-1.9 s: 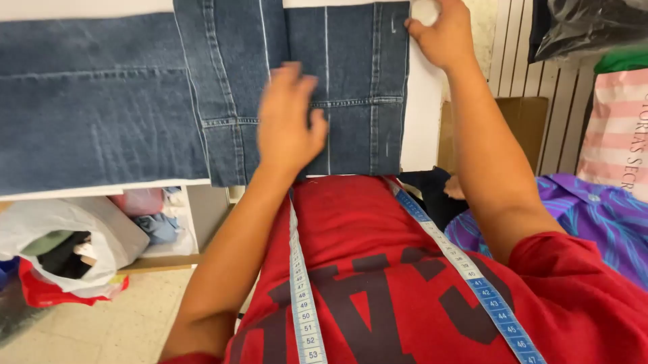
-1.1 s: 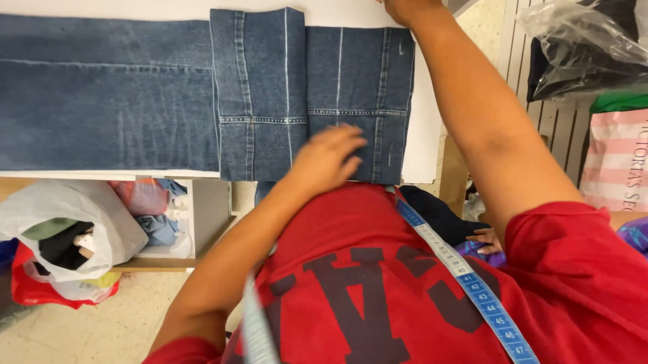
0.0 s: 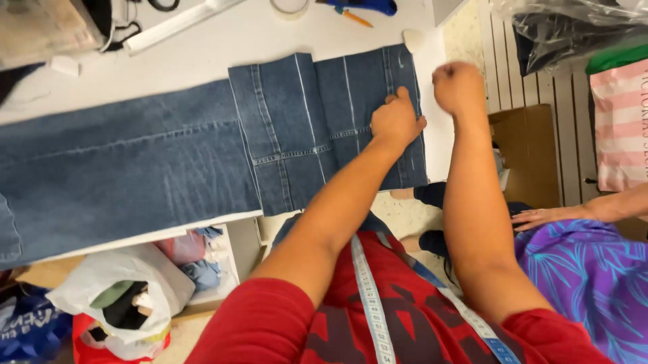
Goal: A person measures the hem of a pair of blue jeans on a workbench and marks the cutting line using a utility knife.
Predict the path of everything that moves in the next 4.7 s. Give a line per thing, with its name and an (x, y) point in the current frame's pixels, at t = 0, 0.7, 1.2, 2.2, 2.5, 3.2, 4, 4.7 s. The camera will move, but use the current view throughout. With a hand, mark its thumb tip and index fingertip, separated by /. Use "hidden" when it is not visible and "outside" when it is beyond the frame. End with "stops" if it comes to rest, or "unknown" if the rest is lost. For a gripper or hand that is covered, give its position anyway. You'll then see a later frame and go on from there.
blue jeans: (208, 157) (192, 154) (186, 155) (206, 153) (209, 148) (216, 151) (211, 152) (206, 152)
blue utility knife: (367, 5) (367, 5) (367, 5) outside (384, 12) (447, 168) (432, 184) (442, 162)
left hand: (423, 119)/(402, 101) (316, 135)/(321, 138) (253, 126)/(289, 114) (374, 136)/(363, 123) (367, 126)/(366, 120) (372, 133)/(373, 133) (352, 137)/(359, 137) (353, 131)/(360, 129)
right hand: (441, 72)/(435, 83) (400, 98)/(384, 108) (397, 113)/(365, 116) (366, 10)/outside (381, 14)/outside (396, 146)/(390, 145) (386, 156)/(387, 146) (388, 148)/(386, 142)

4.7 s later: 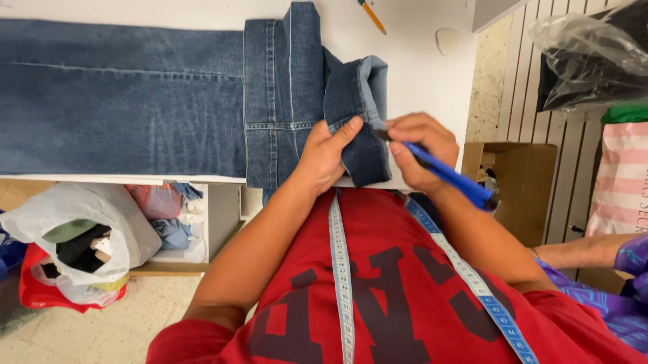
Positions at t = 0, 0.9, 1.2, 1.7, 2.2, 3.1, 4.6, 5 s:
blue jeans: (197, 101) (202, 96) (209, 103) (213, 102) (211, 105) (205, 101) (200, 103) (198, 104)
blue utility knife: (443, 170) (448, 154) (461, 135) (459, 159) (465, 171) (459, 147) (430, 144) (473, 153)
left hand: (359, 116)/(367, 116) (378, 146)/(381, 136) (394, 150)/(396, 112) (392, 161)/(399, 114) (394, 157)/(398, 111) (382, 154)/(385, 124) (362, 138)/(345, 105) (356, 120)/(365, 129)
right hand: (391, 142)/(390, 136) (382, 150)/(384, 135) (415, 125)/(401, 117) (413, 148)/(401, 140) (420, 160)/(409, 151) (407, 137)/(395, 128) (375, 121)/(392, 123) (435, 123)/(403, 122)

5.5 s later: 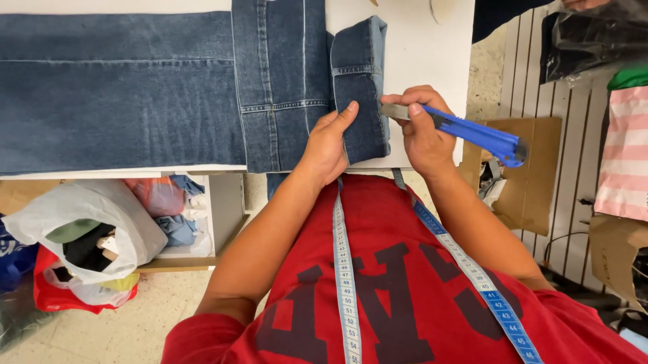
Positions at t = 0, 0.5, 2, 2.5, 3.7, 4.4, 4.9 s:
blue utility knife: (461, 128) (451, 137) (460, 145) (467, 145) (467, 118) (458, 144) (439, 118)
left hand: (345, 107)/(356, 112) (352, 103)/(361, 103) (388, 160)/(393, 103) (377, 132)/(374, 77) (385, 145)/(384, 82) (382, 142)/(378, 74) (365, 116)/(369, 107)
right hand: (415, 103)/(406, 103) (396, 128)/(397, 122) (411, 137)/(400, 125) (413, 141)/(404, 134) (417, 110)/(401, 100) (401, 138)/(392, 128) (393, 116)/(381, 107)

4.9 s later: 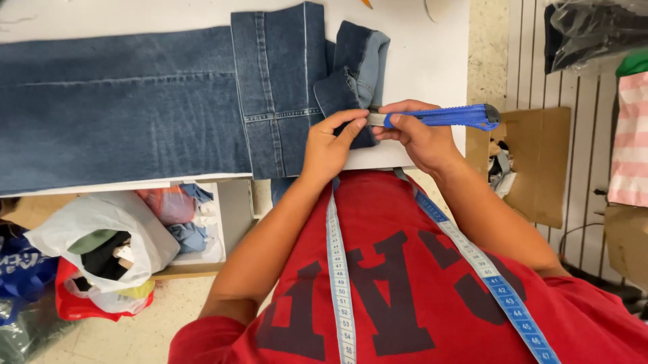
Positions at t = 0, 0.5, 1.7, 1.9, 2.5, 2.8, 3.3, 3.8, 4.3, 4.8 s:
blue utility knife: (437, 117) (456, 109) (448, 116) (456, 116) (454, 126) (458, 120) (463, 132) (426, 98) (451, 104) (463, 114)
left hand: (363, 119)/(367, 110) (382, 135)/(375, 77) (364, 118)/(361, 60) (368, 114)/(358, 60) (380, 136)/(376, 81) (372, 135)/(371, 62) (371, 136)/(367, 62) (362, 96)/(309, 41) (375, 121)/(373, 86) (367, 132)/(366, 66)
right hand: (391, 117)/(379, 109) (403, 102)/(391, 89) (397, 110)/(385, 107) (404, 113)/(393, 110) (399, 117)/(386, 102) (402, 114)/(389, 102) (407, 128)/(394, 117) (382, 94)/(370, 86) (390, 106)/(380, 94) (406, 109)/(392, 95)

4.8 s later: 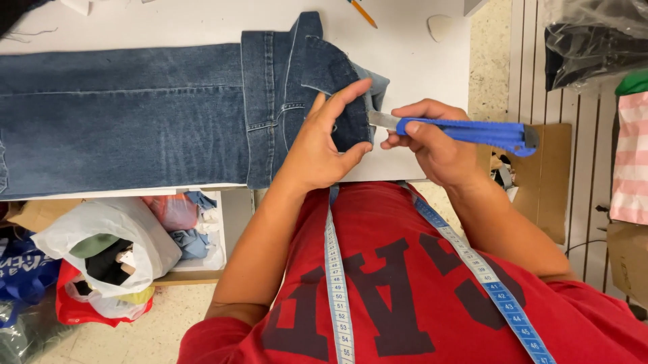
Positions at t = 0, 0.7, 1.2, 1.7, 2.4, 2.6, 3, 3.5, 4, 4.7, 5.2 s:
blue jeans: (200, 117) (200, 113) (202, 113) (200, 117) (201, 119) (201, 118) (195, 119) (160, 124) (77, 131) (67, 119) (51, 131)
blue utility knife: (461, 131) (451, 135) (448, 145) (422, 126) (381, 113) (386, 129) (373, 149) (315, 182) (235, 128) (316, 244) (320, 243)
left hand: (368, 146)/(368, 83) (367, 140)/(360, 73) (362, 130)/(351, 70) (327, 191)/(303, 155) (312, 163)/(315, 134) (256, 159)/(259, 130) (288, 138)/(268, 84) (207, 67)/(209, 65) (179, 233)/(175, 215) (255, 165)/(256, 177) (251, 187)/(259, 194)
right hand: (407, 125)/(393, 111) (396, 132)/(384, 119) (393, 138)/(384, 132) (394, 116)/(411, 106) (348, 106)/(372, 86) (359, 136)/(375, 111) (333, 161)/(348, 126) (264, 174)/(278, 157) (191, 141)/(190, 129) (297, 202)/(307, 183) (277, 207)/(283, 196)

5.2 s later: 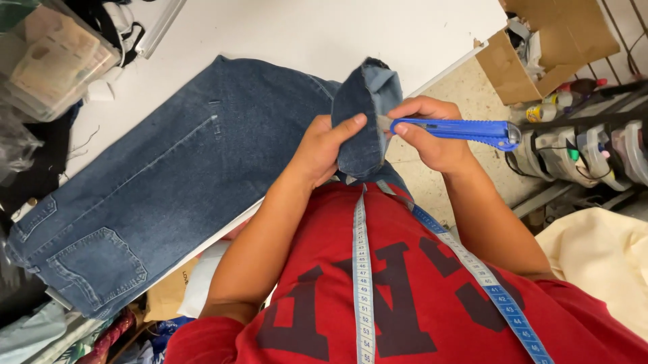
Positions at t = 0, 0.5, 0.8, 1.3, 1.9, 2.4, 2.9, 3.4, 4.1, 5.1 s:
blue jeans: (197, 167) (201, 166) (203, 161) (206, 161) (202, 170) (200, 170) (205, 173) (208, 174) (205, 169) (198, 170)
blue utility knife: (454, 129) (454, 134) (495, 133) (484, 147) (490, 140) (474, 118) (494, 137) (472, 164) (435, 139) (403, 152)
left hand: (369, 117)/(375, 122) (382, 143)/(394, 136) (406, 152)/(418, 112) (396, 154)/(411, 103) (399, 127)/(394, 70) (389, 105)/(337, 46) (408, 140)/(414, 85) (392, 144)/(403, 81) (383, 145)/(346, 150) (351, 142)/(345, 160)
right hand: (393, 127)/(391, 117) (394, 135)/(391, 124) (430, 124)/(423, 116) (430, 128)/(422, 121) (427, 130)/(424, 126) (418, 108)/(414, 104) (438, 121)/(432, 109) (412, 148)/(409, 137) (369, 121)/(383, 114) (356, 129)/(377, 118)

